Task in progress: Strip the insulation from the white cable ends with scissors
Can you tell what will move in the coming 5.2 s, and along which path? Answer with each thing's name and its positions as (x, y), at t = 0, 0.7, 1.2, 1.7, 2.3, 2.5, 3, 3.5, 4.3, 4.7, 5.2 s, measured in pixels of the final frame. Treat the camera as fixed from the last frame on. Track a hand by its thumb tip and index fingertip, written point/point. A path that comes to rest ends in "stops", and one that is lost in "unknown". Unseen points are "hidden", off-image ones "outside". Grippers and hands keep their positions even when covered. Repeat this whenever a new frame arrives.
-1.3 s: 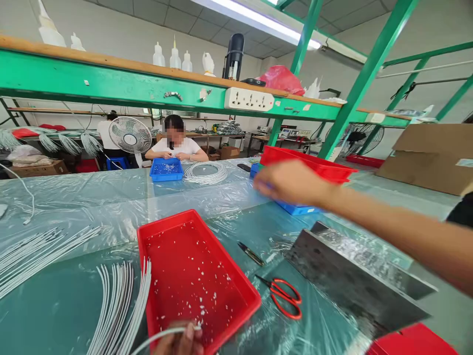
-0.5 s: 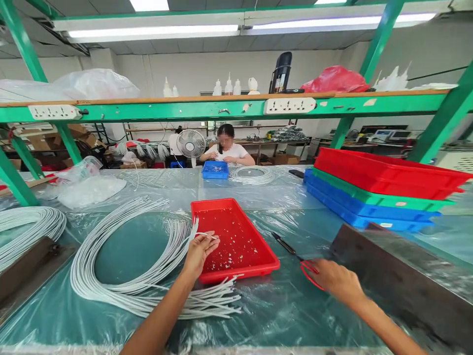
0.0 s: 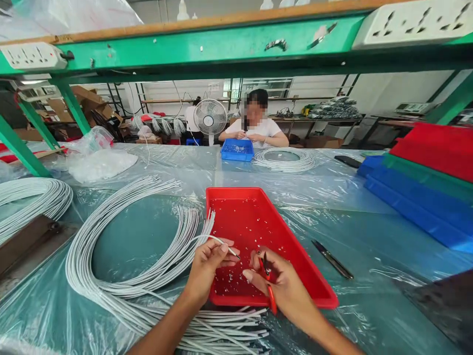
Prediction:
red-handled scissors: (268, 281) (281, 262) (280, 248) (265, 266) (246, 290) (247, 290) (247, 290) (247, 288) stops
single white cable: (216, 239) (247, 258) (229, 258) (225, 242) (209, 233) stops
left hand: (230, 244)/(235, 244) (247, 265)/(256, 254) (254, 278)/(264, 266) (234, 248)/(242, 252) (220, 239)/(225, 246) (221, 240)/(226, 248) (222, 241)/(229, 242) stops
right hand: (245, 270)/(257, 273) (255, 259)/(268, 260) (258, 245)/(265, 244) (245, 262)/(249, 262) (235, 281)/(249, 316) (236, 278)/(249, 315) (237, 278)/(249, 315) (235, 279)/(252, 314) (232, 284)/(257, 313) (233, 281)/(253, 312) (228, 285)/(255, 307)

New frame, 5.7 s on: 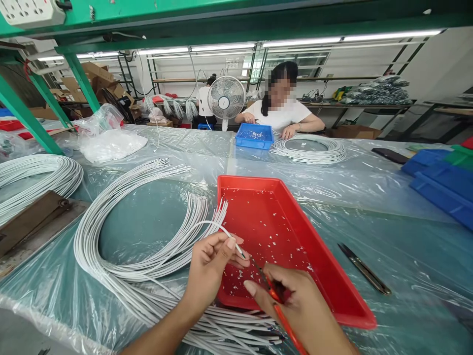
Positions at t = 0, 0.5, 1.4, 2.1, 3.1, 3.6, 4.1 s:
red-handled scissors: (276, 300) (283, 282) (275, 288) (298, 278) (377, 270) (409, 283) (350, 279)
single white cable: (222, 229) (225, 250) (225, 260) (225, 233) (256, 309) stops
left hand: (237, 239)/(246, 245) (250, 262)/(258, 262) (255, 264)/(265, 269) (243, 235)/(250, 242) unknown
right hand: (243, 284)/(277, 298) (263, 274)/(264, 275) (273, 280)/(268, 282) (274, 259)/(275, 266) (366, 265)/(375, 280) (393, 270)/(393, 280) (347, 275)/(347, 283)

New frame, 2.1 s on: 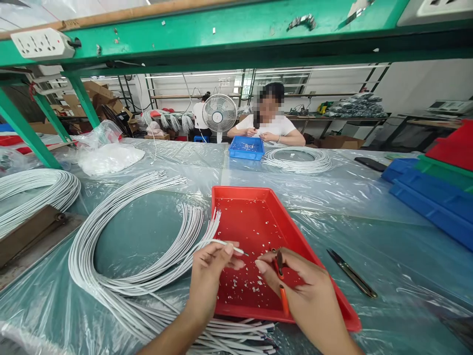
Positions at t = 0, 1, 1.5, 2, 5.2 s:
red-handled scissors: (282, 281) (359, 274) (389, 285) (340, 285) hidden
single white cable: (220, 243) (251, 319) (251, 319) (251, 319) (191, 256)
right hand: (261, 264)/(262, 272) (348, 269)/(358, 284) (373, 273)/(375, 283) (336, 281)/(337, 289) (209, 242)/(213, 249)

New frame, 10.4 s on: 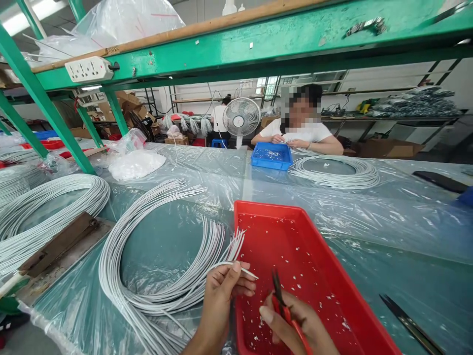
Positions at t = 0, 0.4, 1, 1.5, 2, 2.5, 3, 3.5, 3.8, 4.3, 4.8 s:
red-handled scissors: hidden (305, 314) (286, 305) (275, 303) stops
single white cable: (233, 264) (243, 294) (249, 276) (248, 278) (249, 281) (251, 284) stops
left hand: (242, 262)/(249, 267) (258, 292)/(274, 304) (256, 275)/(263, 289) (253, 279)/(256, 284) (252, 284)/(259, 283) (254, 286)/(261, 292) (254, 292)/(261, 296) (253, 287)/(261, 294) (253, 289)/(258, 297) (248, 291)/(255, 295) (248, 291)/(256, 295)

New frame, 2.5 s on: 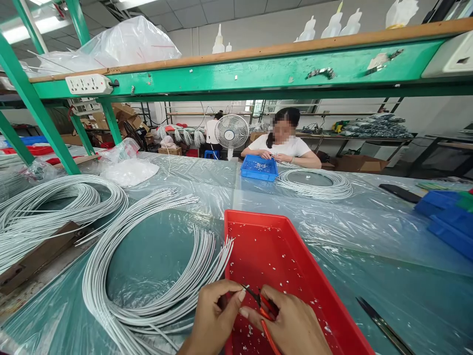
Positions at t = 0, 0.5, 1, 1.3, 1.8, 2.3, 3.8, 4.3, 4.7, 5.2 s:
left hand: (243, 292)/(250, 298) (242, 297)/(249, 302) (242, 293)/(249, 300) (242, 295)/(247, 302) (237, 297)/(244, 301) (237, 297)/(245, 300) (244, 289)/(249, 304) (241, 294)/(245, 299) (238, 296)/(244, 304) (235, 289)/(243, 288)
right hand: (245, 305)/(270, 317) (247, 303)/(268, 317) (248, 303)/(270, 317) (250, 304)/(271, 319) (249, 304)/(267, 318) (249, 301)/(269, 318) (249, 294)/(269, 312) (249, 300)/(268, 315) (250, 300)/(267, 316) (256, 295)/(268, 308)

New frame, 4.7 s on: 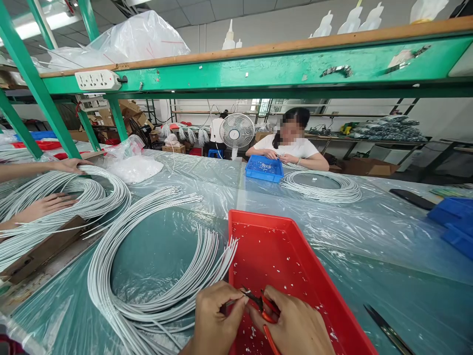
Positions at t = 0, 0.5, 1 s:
red-handled scissors: (266, 313) (277, 312) (280, 317)
single white cable: (243, 294) (239, 286) (253, 300)
left hand: (243, 298)/(249, 305) (241, 290)/(248, 289) (252, 312)/(261, 307)
right hand: (254, 302)/(271, 319) (261, 297)/(273, 311) (256, 297)/(257, 305)

